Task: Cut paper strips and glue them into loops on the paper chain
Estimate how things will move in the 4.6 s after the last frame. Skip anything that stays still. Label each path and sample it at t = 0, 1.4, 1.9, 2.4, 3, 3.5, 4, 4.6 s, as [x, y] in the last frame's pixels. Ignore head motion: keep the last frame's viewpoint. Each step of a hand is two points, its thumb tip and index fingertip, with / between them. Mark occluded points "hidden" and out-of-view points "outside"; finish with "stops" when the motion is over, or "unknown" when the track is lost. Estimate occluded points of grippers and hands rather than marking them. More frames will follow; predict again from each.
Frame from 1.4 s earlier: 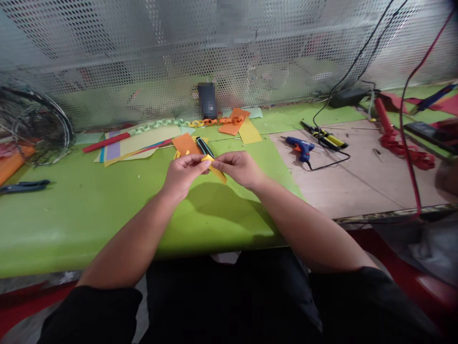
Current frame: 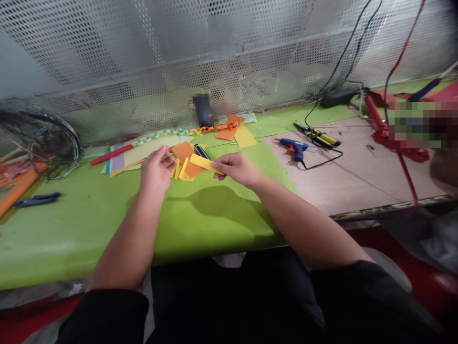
yellow paper strip: [205, 164] [204, 167] [203, 166] [206, 166] [205, 170] [207, 176] stops
left hand: [170, 147]/[169, 150] [199, 165]/[203, 166] [193, 163]/[199, 162] [201, 165]/[201, 163] [201, 164]/[202, 165] [207, 169]/[204, 174] [205, 167]/[202, 176] [202, 163]/[203, 166]
right hand: [207, 166]/[211, 172] [209, 164]/[208, 163] [213, 160]/[209, 161] [210, 166]/[209, 162] [209, 174]/[210, 170] [204, 172]/[212, 176] [205, 172]/[210, 179] [202, 171]/[213, 181]

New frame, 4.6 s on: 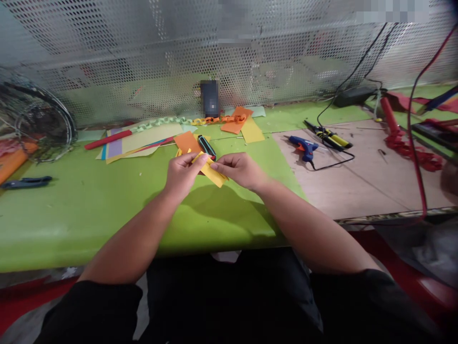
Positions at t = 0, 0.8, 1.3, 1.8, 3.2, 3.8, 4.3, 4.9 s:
yellow paper strip: [210, 171] [207, 165] [206, 159] [225, 158] [212, 156] [210, 157] [211, 160] [212, 163]
left hand: [208, 156]/[209, 158] [199, 148]/[199, 152] [197, 146]/[197, 147] [220, 171]/[215, 170] [205, 154]/[208, 155] [202, 156]/[208, 151] [206, 159]/[208, 156] [213, 162]/[213, 163]
right hand: [209, 164]/[218, 175] [208, 165]/[218, 176] [211, 161]/[214, 167] [227, 144]/[231, 148] [218, 156]/[224, 159] [226, 155]/[214, 149] [223, 157]/[216, 155] [216, 156]/[216, 162]

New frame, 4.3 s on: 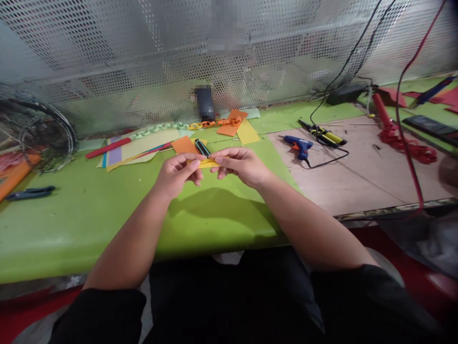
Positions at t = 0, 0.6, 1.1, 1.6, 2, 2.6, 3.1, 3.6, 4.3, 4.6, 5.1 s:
right hand: [216, 160]/[211, 158] [210, 159]/[211, 166] [214, 157]/[208, 156] [216, 158]/[212, 159] [214, 164]/[210, 156] [211, 159]/[214, 168] [212, 158]/[212, 162] [215, 160]/[209, 157] [220, 162]/[214, 160] stops

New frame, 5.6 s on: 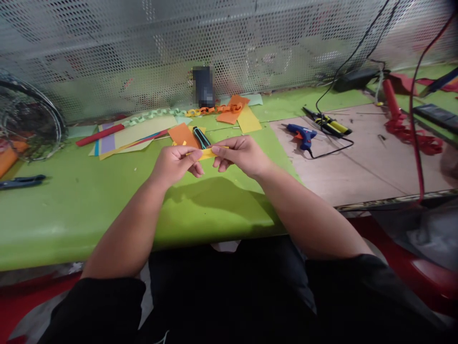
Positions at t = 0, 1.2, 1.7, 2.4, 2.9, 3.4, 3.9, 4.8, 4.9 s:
left hand: [205, 153]/[205, 157] [204, 157]/[205, 163] [200, 156]/[203, 150] [205, 158]/[206, 159] [201, 154]/[206, 149] [198, 158]/[200, 150] [199, 159]/[205, 152] [210, 159]/[208, 167] [211, 158]/[210, 166]
right hand: [210, 150]/[208, 152] [209, 156]/[214, 162] [215, 151]/[208, 147] [211, 154]/[209, 156] [218, 147]/[213, 146] [219, 152]/[211, 147] [216, 158]/[209, 153] [210, 156]/[210, 156] [211, 149]/[213, 153]

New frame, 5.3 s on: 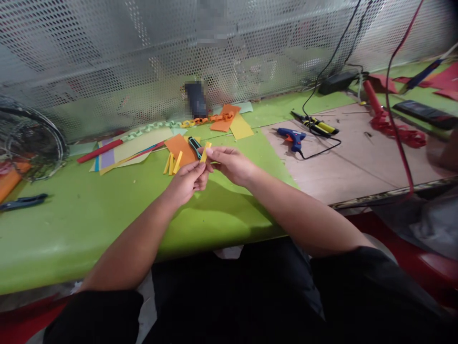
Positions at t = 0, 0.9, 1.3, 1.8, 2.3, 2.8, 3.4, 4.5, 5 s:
yellow paper strip: [205, 156] [206, 156] [209, 157] [233, 132] [212, 155] [213, 155] [227, 150] [245, 130] [238, 133]
orange, yellow and green paper chain: [184, 124] [184, 124] [184, 124] [184, 124] [184, 124] [184, 124] [185, 122] [203, 119] [135, 130]
left hand: [207, 163]/[208, 173] [209, 163]/[210, 172] [209, 164]/[213, 178] [202, 163]/[203, 180] [172, 161]/[166, 160] [179, 160]/[176, 156] [231, 118]/[227, 115] [201, 114]/[202, 110] [65, 85]/[47, 75]
right hand: [205, 153]/[203, 158] [211, 139]/[203, 155] [206, 146]/[200, 161] [240, 112]/[230, 125] [205, 150]/[216, 160] [208, 148]/[213, 154] [227, 147]/[223, 153] [246, 117]/[240, 130] [238, 122]/[234, 134]

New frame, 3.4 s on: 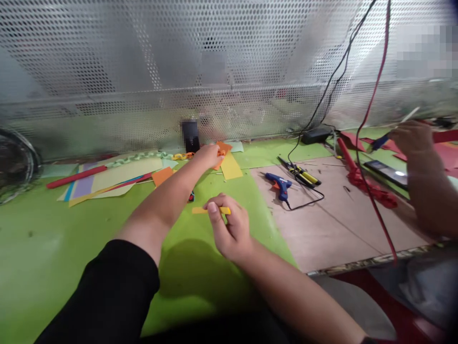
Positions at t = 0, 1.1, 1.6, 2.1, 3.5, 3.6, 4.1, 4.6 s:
yellow paper strip: [211, 210] [233, 182] [226, 184] [214, 189] [187, 230] [186, 231] [181, 222] [177, 219]
orange, yellow and green paper chain: [177, 157] [195, 158] [117, 170] [85, 221] [114, 228] [114, 228] [120, 226] [119, 227]
left hand: [223, 157]/[219, 153] [193, 154]/[194, 150] [41, 135]/[26, 120] [75, 179]/[66, 162] [165, 212]/[172, 200] [164, 214]/[169, 201] [170, 210]/[168, 208] [172, 213]/[169, 206]
right hand: [211, 208]/[206, 213] [234, 172]/[228, 180] [226, 176]/[222, 183] [216, 179]/[213, 185] [178, 232]/[170, 228] [178, 234]/[169, 230] [187, 223]/[168, 222] [185, 226]/[175, 225]

